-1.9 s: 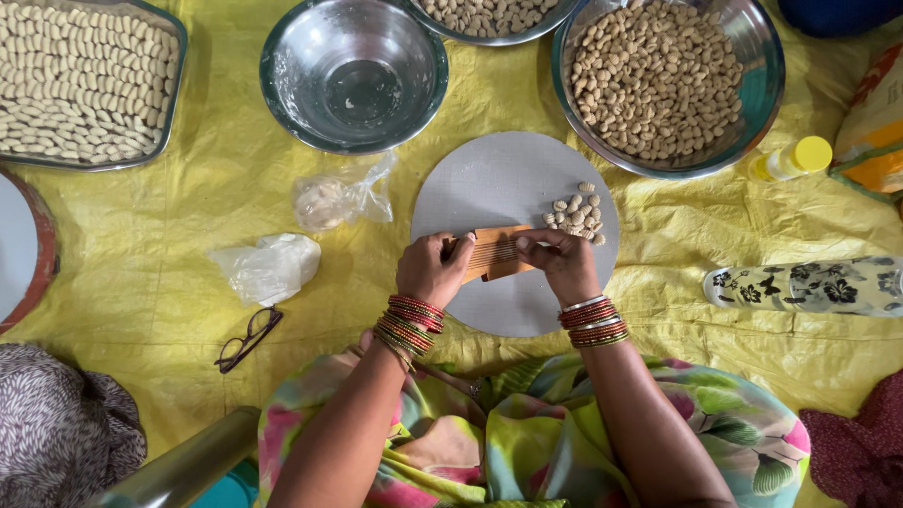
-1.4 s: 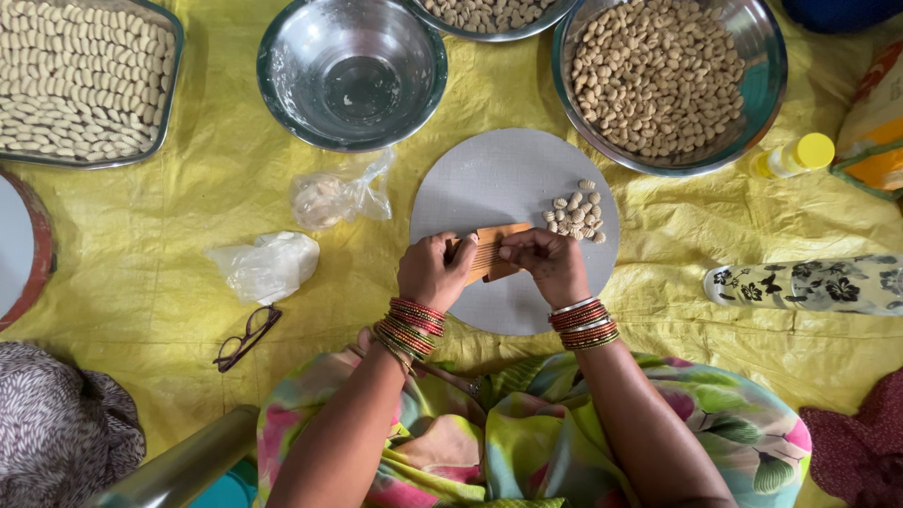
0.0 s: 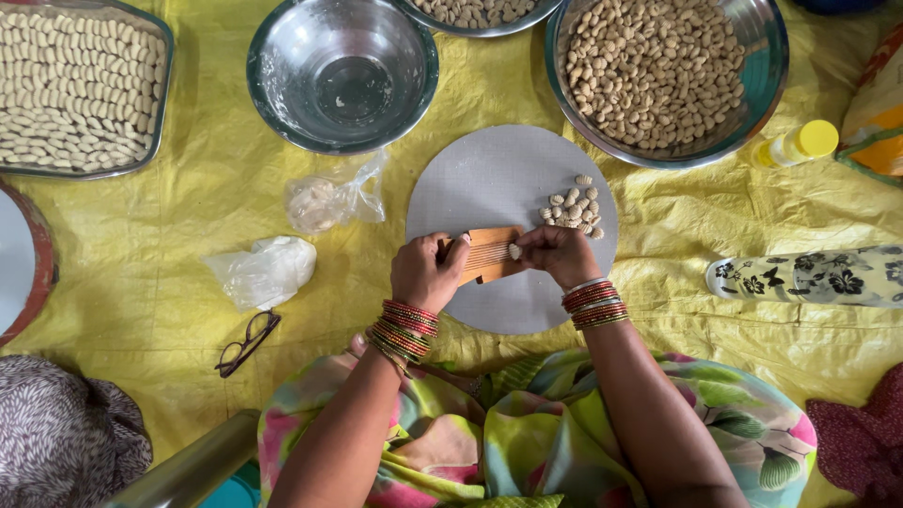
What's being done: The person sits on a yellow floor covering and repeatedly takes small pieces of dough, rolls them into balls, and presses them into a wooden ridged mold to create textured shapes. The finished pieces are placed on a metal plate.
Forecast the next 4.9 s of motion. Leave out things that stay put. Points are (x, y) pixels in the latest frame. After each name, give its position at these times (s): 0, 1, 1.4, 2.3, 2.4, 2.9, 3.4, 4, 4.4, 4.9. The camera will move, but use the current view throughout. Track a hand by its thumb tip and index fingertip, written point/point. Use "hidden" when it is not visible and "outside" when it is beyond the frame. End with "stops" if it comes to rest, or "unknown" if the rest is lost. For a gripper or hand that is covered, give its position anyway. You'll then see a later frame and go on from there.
wooden ridged mold: (485, 254) (484, 244) (485, 235) (485, 235) (485, 235) (485, 235) (489, 243) (483, 245) (479, 251) (466, 244)
small dough piece: (515, 251) (542, 223) (505, 176) stops
small dough piece: hidden hidden hidden hidden hidden (509, 240) (517, 236) (515, 237) (526, 227) (561, 216)
left hand: (465, 238)/(457, 255) (437, 224)/(417, 244) (441, 225)/(445, 230) (488, 249)/(495, 257) (489, 249)/(496, 255) (493, 238)/(498, 244) (440, 239)/(447, 222) (441, 224)/(413, 222) (464, 224)/(436, 238) (444, 208)/(428, 230)
right hand: (526, 253)/(521, 243) (550, 231)/(543, 218) (551, 221)/(546, 199) (502, 256)/(492, 246) (505, 256)/(494, 245) (511, 245)/(510, 238) (528, 239)/(519, 230) (517, 236)/(518, 231) (527, 225)/(522, 228) (583, 199)/(562, 209)

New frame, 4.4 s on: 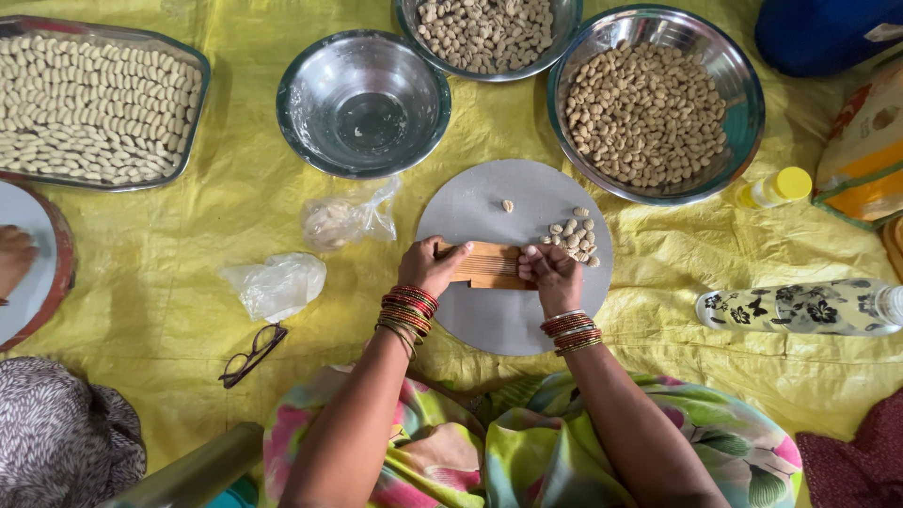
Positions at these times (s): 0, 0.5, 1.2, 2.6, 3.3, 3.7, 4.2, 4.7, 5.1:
wooden ridged mold: (490, 264) (480, 254) (473, 245) (478, 243) (480, 246) (479, 244) stops
small dough piece: (531, 251) (564, 239) (507, 251) (503, 254) (510, 254) stops
left hand: (474, 243)/(447, 256) (457, 228)/(441, 248) (453, 227)/(437, 250) (463, 231)/(445, 247) (461, 233)/(444, 250) (458, 232)/(441, 251) (449, 227)/(433, 250) stops
right hand: (532, 249)/(526, 252) (584, 224)/(565, 232) (510, 250)/(504, 247) (510, 256)/(509, 247) (520, 253)/(517, 248) (521, 253)/(519, 250) (527, 247)/(518, 247) (517, 250)/(512, 241) (515, 252)/(512, 241)

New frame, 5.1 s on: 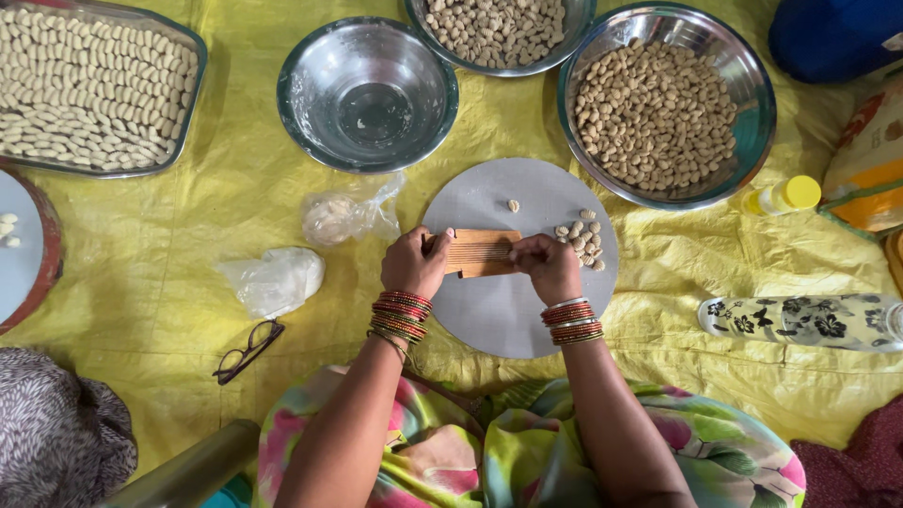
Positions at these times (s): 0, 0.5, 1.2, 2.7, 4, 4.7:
left hand: (452, 231)/(433, 253) (452, 231)/(437, 253) (455, 229)/(439, 249) (466, 239)/(445, 254) (451, 231)/(433, 252) (446, 253)/(422, 239)
right hand: (517, 258)/(515, 247) (528, 239)/(529, 242) (527, 244)/(520, 240) (512, 255)/(510, 247) (531, 259)/(518, 248) (554, 231)/(552, 228)

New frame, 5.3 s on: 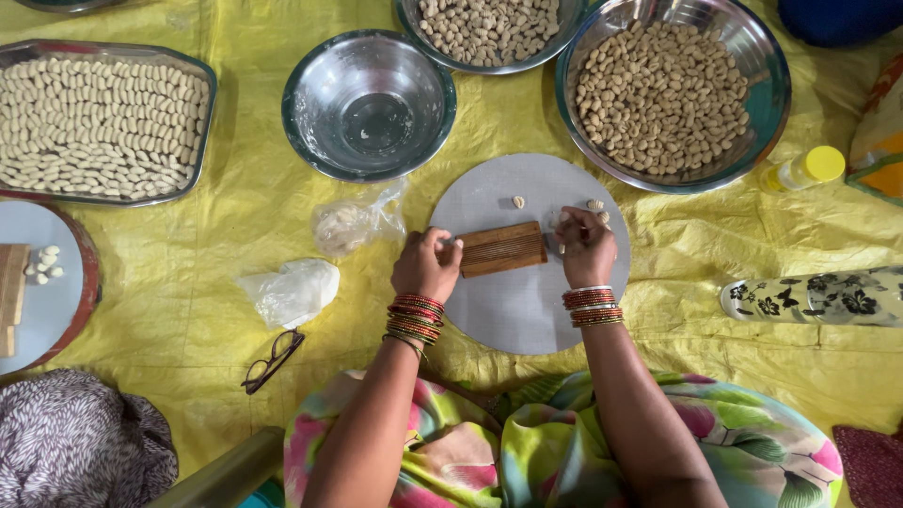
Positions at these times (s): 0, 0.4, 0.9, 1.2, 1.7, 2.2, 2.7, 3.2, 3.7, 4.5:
small dough piece: hidden hidden hidden hidden hidden (574, 218) (529, 232) (527, 233) (523, 241) (516, 244)
left hand: (458, 243)/(446, 241) (470, 230)/(478, 227) (485, 246)/(498, 253) (487, 255)/(499, 263) (486, 261)/(487, 267) (455, 249)/(467, 240) (435, 256)/(411, 248) (443, 258)/(415, 257) (447, 258)/(425, 269) (465, 237)/(454, 254)
right hand: (574, 221)/(565, 212) (479, 286)/(473, 261) (501, 264)/(488, 245) (501, 264)/(493, 250) (502, 261)/(498, 255) (577, 219)/(575, 210) (532, 233)/(530, 227) (526, 235)/(523, 231) (527, 240)/(525, 234) (518, 243)/(513, 237)

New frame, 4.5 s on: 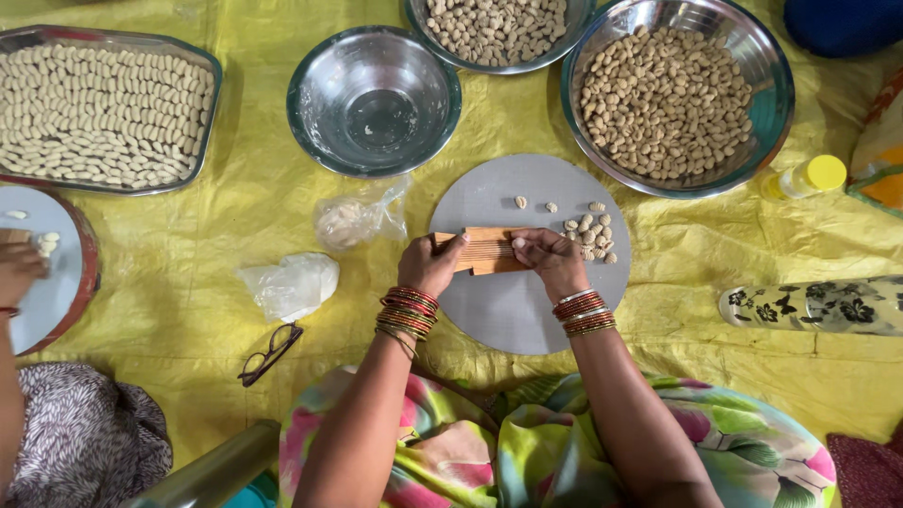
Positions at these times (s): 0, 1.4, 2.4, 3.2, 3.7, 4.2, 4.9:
small dough piece: (518, 243) (510, 249) (519, 248) (546, 220) (546, 220) hidden hidden
pile of ridged dough pieces: (590, 234) (590, 234) (590, 234) (578, 238) (574, 225) (560, 211) (565, 213)
left hand: (468, 235)/(456, 252) (475, 241)/(452, 261) (467, 238)/(449, 260) (449, 257)/(418, 271) (448, 262)/(419, 276) stops
right hand: (520, 242)/(515, 236) (518, 251)/(516, 244) (540, 257)/(527, 244) (574, 237)/(598, 215) (562, 251)/(598, 206) (590, 236)/(582, 199) (606, 232)/(591, 196)

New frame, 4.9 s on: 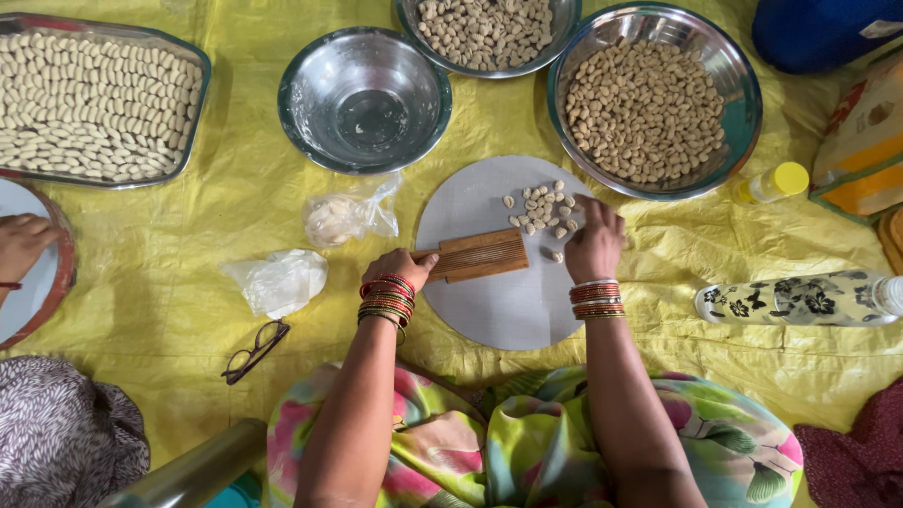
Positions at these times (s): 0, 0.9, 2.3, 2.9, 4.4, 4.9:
left hand: (438, 259)/(409, 271) (428, 247)/(402, 257) (474, 250)/(484, 265) (477, 252)/(478, 264) (444, 258)/(459, 252) (441, 252)/(459, 250)
right hand: (586, 231)/(572, 196) (581, 234)/(566, 235) (486, 263)/(480, 250) (510, 248)/(503, 241) (528, 223)/(524, 236) (522, 227)/(515, 226)

